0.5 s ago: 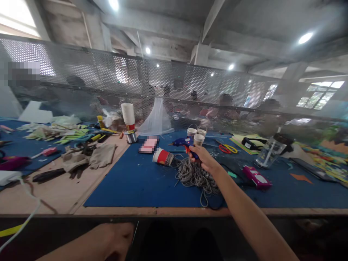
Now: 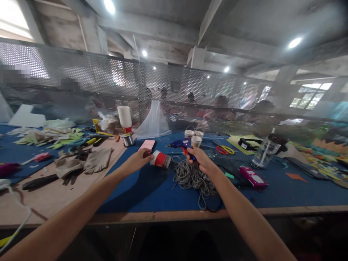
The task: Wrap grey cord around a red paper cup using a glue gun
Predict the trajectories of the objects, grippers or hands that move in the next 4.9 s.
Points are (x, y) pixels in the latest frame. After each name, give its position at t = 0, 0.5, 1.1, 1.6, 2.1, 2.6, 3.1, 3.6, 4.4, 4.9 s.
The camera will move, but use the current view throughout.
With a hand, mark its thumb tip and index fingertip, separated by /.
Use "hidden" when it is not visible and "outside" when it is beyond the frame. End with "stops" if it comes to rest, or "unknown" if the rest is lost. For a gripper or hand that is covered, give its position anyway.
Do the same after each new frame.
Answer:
red and white paper cup: (160, 159) (165, 151) (165, 148) (162, 145) stops
blue glue gun: (182, 144) (185, 141) (187, 142) (184, 148) (182, 150) stops
left hand: (156, 156)/(153, 152) (162, 147)/(161, 150) (163, 150)/(161, 146) stops
right hand: (187, 148)/(187, 152) (188, 147)/(189, 150) (184, 149)/(184, 149) (180, 153)/(182, 156) (178, 156)/(182, 157) (179, 156)/(182, 154) (179, 156)/(182, 156) stops

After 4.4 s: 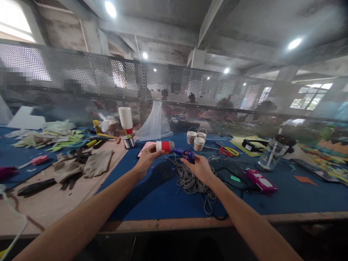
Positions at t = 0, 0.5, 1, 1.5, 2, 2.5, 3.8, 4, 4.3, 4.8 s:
blue glue gun: (185, 154) (185, 154) (185, 154) (190, 149) (196, 144) (196, 149) (199, 155) stops
right hand: (182, 160)/(186, 160) (183, 160)/(186, 160) (182, 160)/(185, 160) (186, 154)/(188, 155) (195, 148)/(196, 152) (198, 151)/(203, 160) (188, 150)/(189, 150) (175, 157)/(177, 151) (176, 157)/(177, 154) (173, 159)/(175, 155)

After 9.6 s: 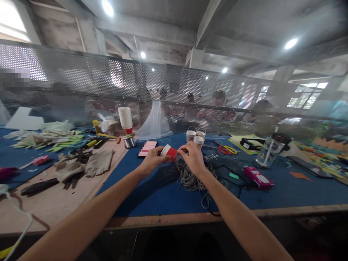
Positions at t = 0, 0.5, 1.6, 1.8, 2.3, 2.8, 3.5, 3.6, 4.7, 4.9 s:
red and white paper cup: (171, 153) (170, 153) (171, 153) (171, 153) (169, 152) (168, 150) (165, 149) stops
blue glue gun: (199, 154) (199, 154) (199, 154) (199, 154) (199, 154) (199, 154) (199, 154) (199, 154) (196, 139) (192, 141)
left hand: (172, 157)/(169, 154) (171, 157)/(169, 154) (172, 157)/(169, 155) (172, 157)/(170, 155) (171, 157)/(169, 154) (169, 154)/(168, 150) (165, 148)/(165, 146) stops
right hand: (179, 150)/(180, 151) (179, 150)/(179, 151) (180, 150)/(180, 151) (180, 150)/(180, 151) (182, 148)/(181, 150) (182, 147)/(180, 149) (203, 153)/(205, 155) (202, 154)/(204, 157) (197, 146)/(197, 146) (192, 149)/(192, 149)

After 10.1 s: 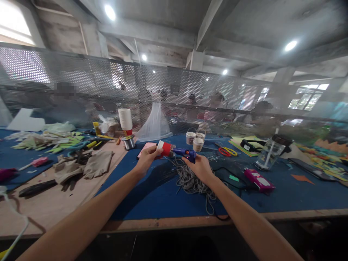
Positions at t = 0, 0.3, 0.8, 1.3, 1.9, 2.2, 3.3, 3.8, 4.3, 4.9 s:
blue glue gun: (186, 154) (186, 154) (188, 151) (190, 148) (197, 145) (196, 149) hidden (201, 158) (201, 158) hidden
left hand: (164, 149)/(165, 149) (164, 149)/(166, 149) (164, 149)/(166, 149) (163, 149)/(165, 148) (162, 148)/(164, 147) (162, 149)/(163, 148) (164, 149)/(165, 149) (163, 150)/(165, 149) (168, 153)/(169, 153) (169, 154)/(170, 156)
right hand: (184, 158)/(187, 157) (184, 158)/(187, 157) (184, 156)/(187, 157) (187, 154)/(189, 158) (196, 149)/(198, 155) (197, 151)/(201, 157) (192, 150)/(192, 151) (175, 156)/(177, 156) (179, 151)/(178, 152) (180, 151)/(180, 152)

